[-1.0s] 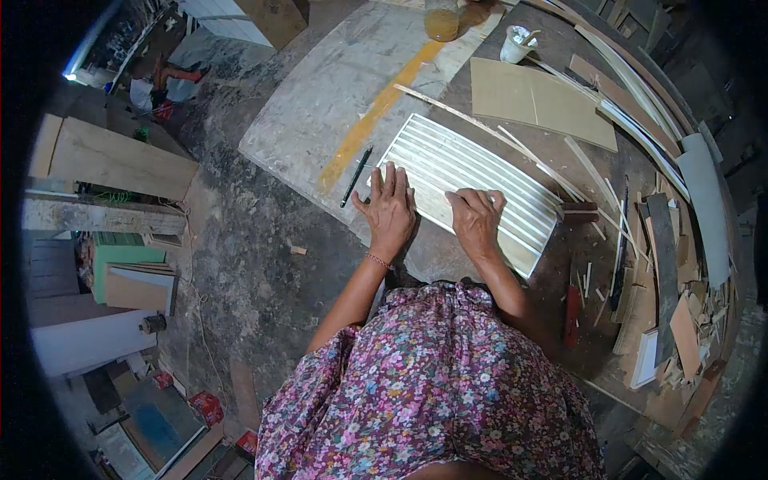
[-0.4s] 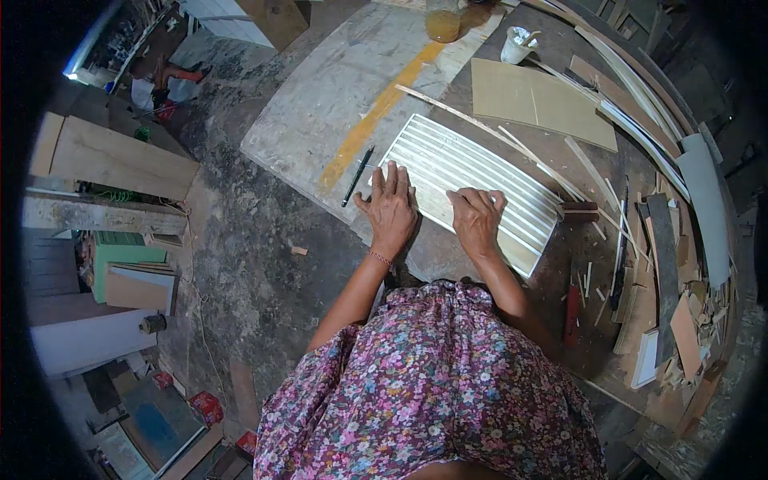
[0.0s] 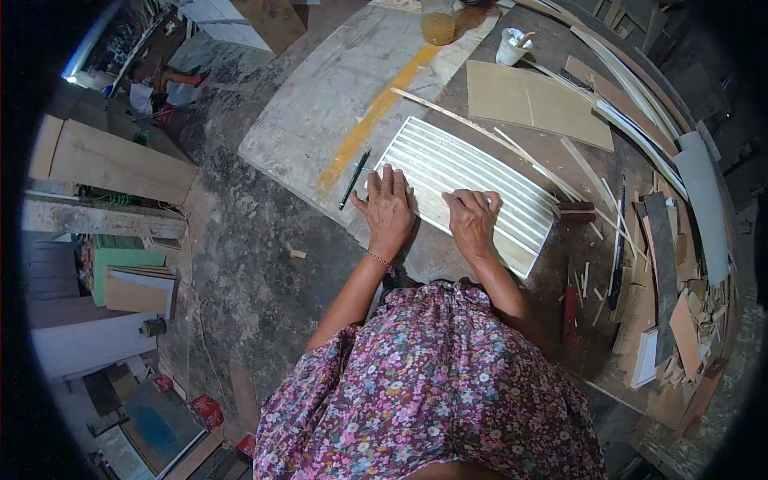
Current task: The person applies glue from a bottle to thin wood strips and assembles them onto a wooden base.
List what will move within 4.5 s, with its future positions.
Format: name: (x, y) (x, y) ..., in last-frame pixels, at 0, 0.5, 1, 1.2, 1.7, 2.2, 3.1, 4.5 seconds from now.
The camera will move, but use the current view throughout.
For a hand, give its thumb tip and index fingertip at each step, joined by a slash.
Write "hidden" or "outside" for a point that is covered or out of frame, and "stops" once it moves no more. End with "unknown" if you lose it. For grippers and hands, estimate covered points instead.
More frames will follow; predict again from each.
left hand: (407, 190)/(397, 172) (398, 190)/(397, 168) (394, 197)/(405, 176) (396, 197)/(406, 174) (410, 208)/(417, 183) (393, 194)/(391, 166) (431, 209)/(426, 183) (424, 217)/(425, 193)

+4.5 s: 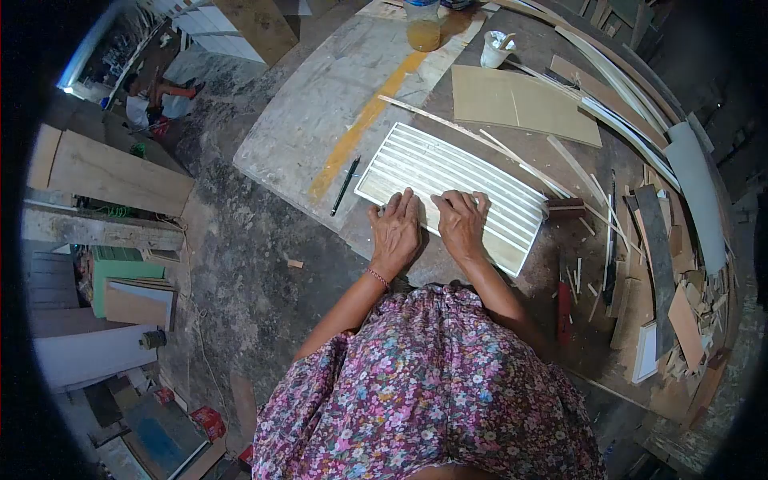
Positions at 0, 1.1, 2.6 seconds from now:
thin pale wood strip: (432, 206) (453, 210) (458, 209)
left hand: (412, 219)/(412, 196) (454, 236)/(458, 215) (491, 259)/(504, 239)
right hand: (446, 206)/(438, 199) (512, 243)/(510, 236) (532, 253)/(533, 250)

